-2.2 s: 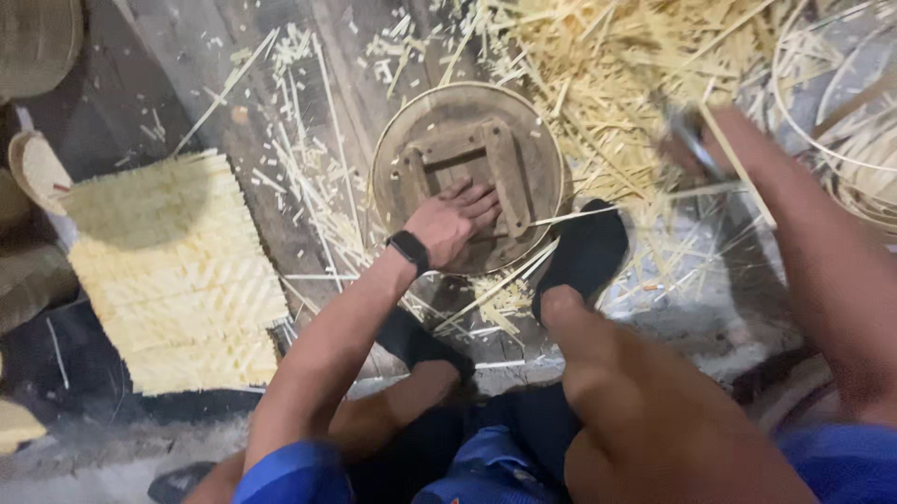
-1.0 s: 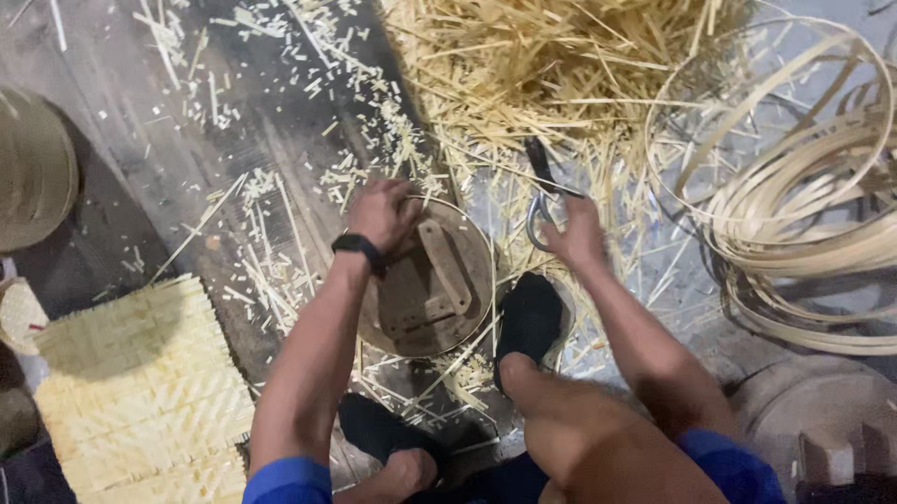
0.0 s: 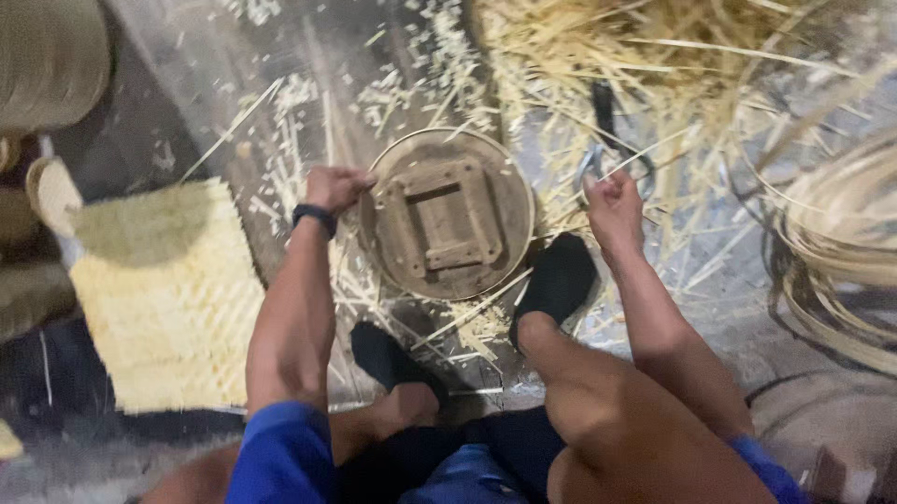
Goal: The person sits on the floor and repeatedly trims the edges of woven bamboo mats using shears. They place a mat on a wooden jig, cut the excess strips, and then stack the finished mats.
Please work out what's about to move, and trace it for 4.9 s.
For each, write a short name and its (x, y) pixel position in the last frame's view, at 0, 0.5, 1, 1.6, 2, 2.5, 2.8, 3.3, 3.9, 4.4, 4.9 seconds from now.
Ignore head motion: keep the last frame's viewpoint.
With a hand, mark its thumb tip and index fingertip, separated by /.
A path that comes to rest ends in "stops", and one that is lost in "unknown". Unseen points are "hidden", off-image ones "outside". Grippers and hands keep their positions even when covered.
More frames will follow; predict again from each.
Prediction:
round wooden jig: (447, 214) (436, 220) (420, 204) (395, 230) (362, 270) (454, 245) (394, 262) (337, 243) (328, 239) stops
round woven bamboo tray: (447, 214) (454, 210) (450, 190) (445, 196) (456, 167) (391, 139) hidden hidden hidden hidden hidden
woven bamboo mat: (165, 280) (165, 280) (165, 280) (165, 280) (165, 280) (165, 280) (165, 280) (165, 280) (158, 295) (402, 192) (426, 197)
left hand: (370, 176)/(361, 180) (379, 250)/(382, 260) (409, 267)/(416, 274) (407, 254)/(402, 256) (398, 255)/(385, 224) (381, 210)/(387, 199) (415, 147)/(418, 154) (310, 230)/(278, 227) (228, 266)/(222, 256) (461, 247)/(460, 234) (367, 245)/(349, 239)
right hand: (590, 182)/(606, 172) (530, 232)/(530, 229) (528, 224)/(532, 218) (488, 213)/(501, 183) (492, 201)/(485, 185) (659, 219)/(632, 168) (587, 208)/(566, 164) (500, 207)/(494, 196) (536, 193)/(537, 186) (510, 195)/(522, 193) (458, 231)/(459, 195)

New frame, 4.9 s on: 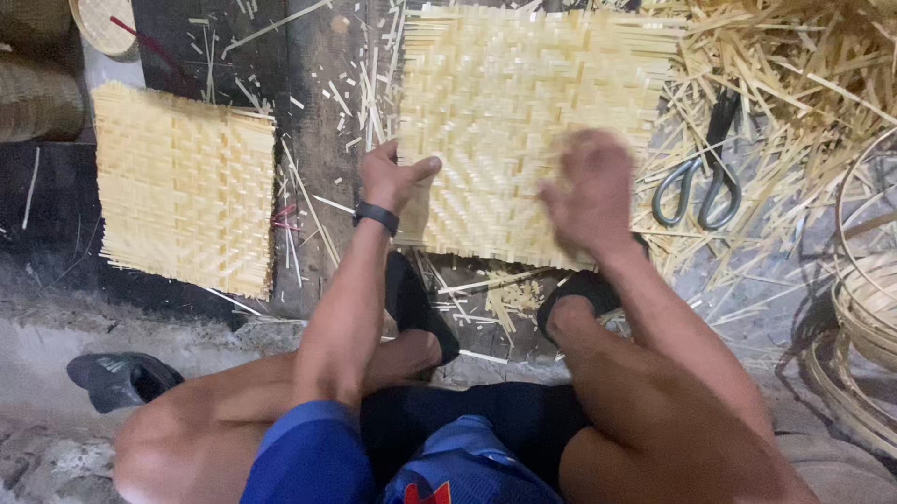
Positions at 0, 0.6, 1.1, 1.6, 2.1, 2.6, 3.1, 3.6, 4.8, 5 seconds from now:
woven bamboo mat: (530, 134) (586, 123) (498, 120) (494, 109) (521, 140) stops
thin bamboo hoop: hidden hidden hidden outside outside (575, 208) (529, 223) (518, 174) (519, 147) (522, 148)
left hand: (437, 162)/(416, 149) (485, 210)/(483, 194) (425, 157)/(397, 157) (422, 144)/(386, 124) (470, 90)/(414, 39) (442, 100)/(454, 143) (400, 124)/(395, 172) (363, 96)/(372, 141) (417, 127)/(411, 101) (418, 136)/(411, 114)
right hand: (549, 183)/(572, 145) (516, 214)/(519, 164) (669, 160)/(710, 125) (847, 221)/(875, 214) outside (733, 206)/(746, 107) (663, 114)/(675, 154) (721, 91)/(716, 156) (624, 152)/(637, 148) (627, 153)/(635, 146)

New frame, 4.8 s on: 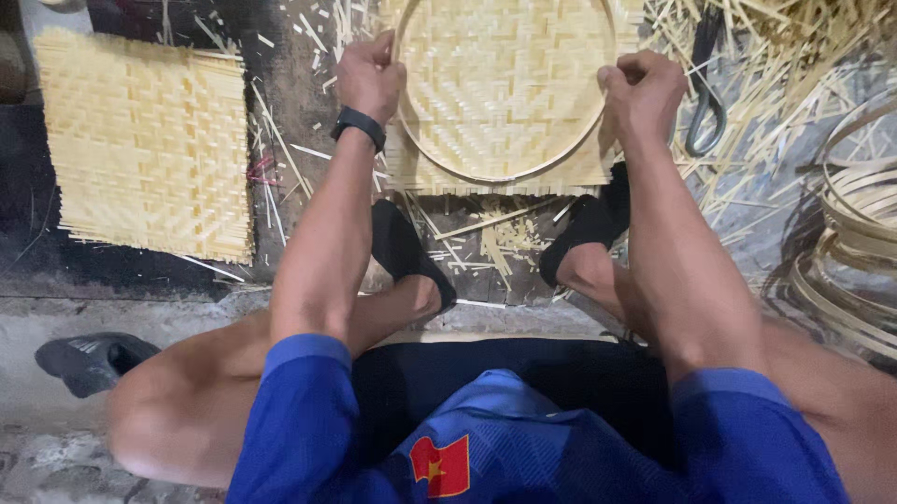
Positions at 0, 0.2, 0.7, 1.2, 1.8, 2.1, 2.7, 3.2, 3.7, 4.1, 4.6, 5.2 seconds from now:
woven bamboo mat: (502, 81) (502, 81) (502, 81) (502, 81) (534, 48) (510, 31) (502, 35) (501, 54) (498, 63) (494, 62) (490, 71) (501, 63)
thin bamboo hoop: (505, 73) (508, 74) (505, 72) (502, 64) (529, 55) (507, 46) (498, 46) (498, 60) stops
left hand: (397, 60)/(389, 31) (399, 70)/(390, 45) (400, 72)/(391, 59) (401, 71)/(393, 60) outside outside outside outside outside outside/(397, 50) (389, 4)/(394, 50) (378, 21)/(370, 38)
right hand: (609, 69)/(622, 65) (613, 69)/(620, 62) (609, 68)/(620, 67) (608, 73)/(613, 70) (475, 167)/(473, 103) (500, 25)/outside outside outside outside outside outside outside

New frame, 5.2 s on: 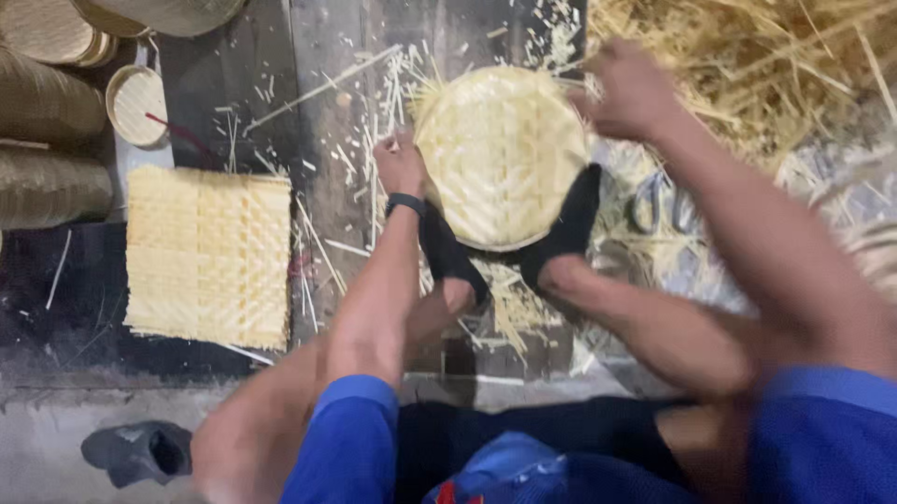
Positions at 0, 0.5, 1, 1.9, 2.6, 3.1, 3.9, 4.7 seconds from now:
large metal shears: (663, 189) (663, 189) (663, 189) (663, 189) (656, 192) (586, 224) (604, 168) (610, 174)
woven bamboo mat: (502, 157) (496, 153) (509, 124) (520, 169) (513, 178) (506, 174) (517, 176) (510, 181)
thin bamboo hoop: (502, 160) (496, 156) (509, 121) hidden hidden hidden hidden hidden
left hand: (400, 133)/(393, 146) (391, 170)/(387, 180) (380, 142)/(397, 146) (484, 197)/(446, 156) (561, 197)/(534, 143) (545, 212)/(538, 155) (534, 229)/(554, 173) (549, 216)/(513, 171)
right hand: (568, 101)/(585, 76) (631, 202)/(642, 185) (636, 116)/(611, 120) (537, 177)/(546, 127) (640, 226)/(653, 219) (581, 199)/(578, 213) (608, 173)/(629, 165) (617, 184)/(640, 168)

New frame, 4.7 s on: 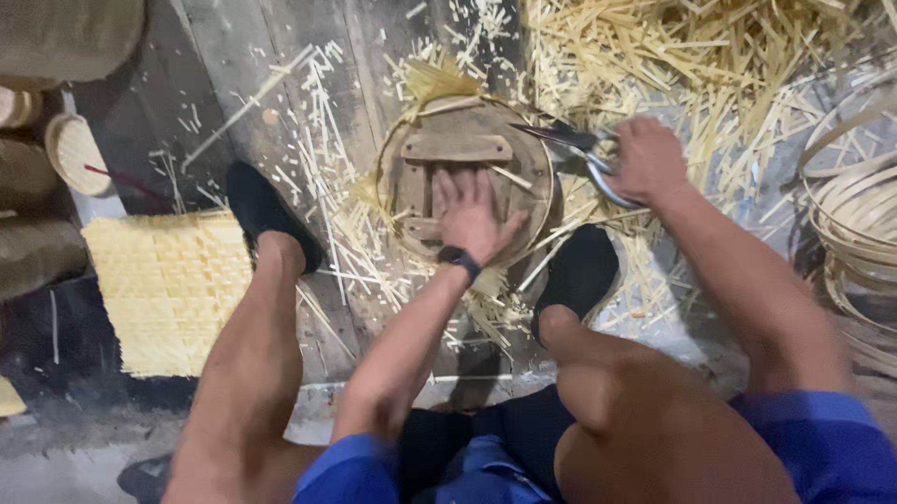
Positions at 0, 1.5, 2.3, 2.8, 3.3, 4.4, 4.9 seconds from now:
large metal shears: (584, 148) (561, 139) (545, 130) (559, 139) (568, 149) (572, 130) (574, 143)
left hand: (514, 215)/(468, 167) (517, 202)/(466, 150) (494, 243)/(496, 171) (482, 256)/(505, 191) (491, 249)/(508, 190) (518, 233)/(489, 181) (501, 257)/(497, 197)
right hand: (592, 162)/(619, 137) (578, 156)/(598, 138) (564, 141)/(583, 129) (564, 157)/(595, 133) (575, 166)/(600, 158) (578, 158)/(610, 124) (586, 160)/(610, 149)

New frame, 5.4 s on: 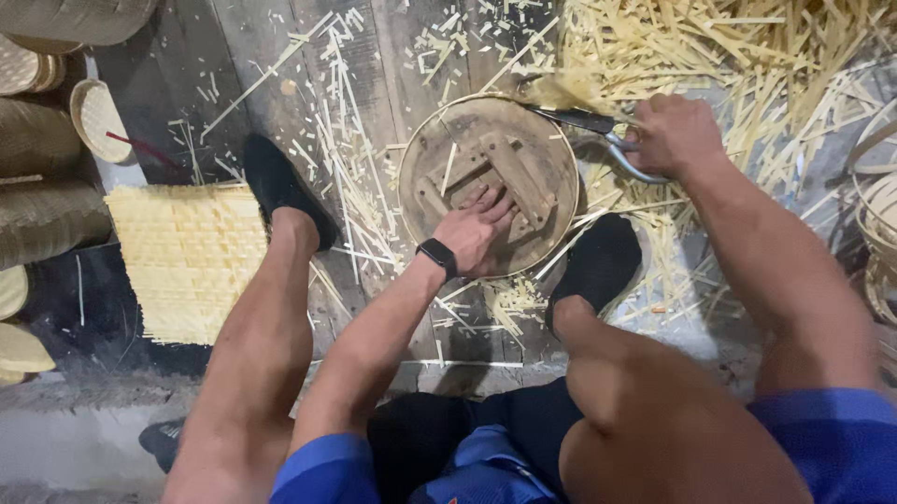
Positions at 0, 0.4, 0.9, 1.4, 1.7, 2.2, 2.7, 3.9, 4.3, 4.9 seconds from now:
large metal shears: (603, 129) (604, 124) (616, 78) (707, 87) stops
round wooden jig: (488, 188) (488, 191) (493, 187) (497, 195) (497, 194) (488, 189) (494, 182) (465, 126) (566, 176) (587, 206)
woven bamboo mat: (488, 188) (488, 191) (493, 187) (497, 192) (498, 191) (488, 189) (494, 180) (451, 130) (439, 98) outside
left hand: (492, 261)/(510, 209) (480, 257)/(513, 217) (489, 265)/(510, 222) (511, 114)/(510, 97) (508, 116)/(497, 97) (410, 157)/(404, 166) (416, 207)/(419, 227) (428, 198)/(409, 209) (374, 178)/(384, 162) (391, 77)/(395, 68)
right hand: (608, 144)/(637, 123) (614, 133)/(642, 116) (629, 100)/(650, 86) (575, 172)/(582, 169) (563, 172)/(572, 178) (565, 199)/(572, 197) (572, 195)/(578, 196) (490, 171)/(504, 135) (616, 173)/(575, 156) (654, 188)/(617, 175)

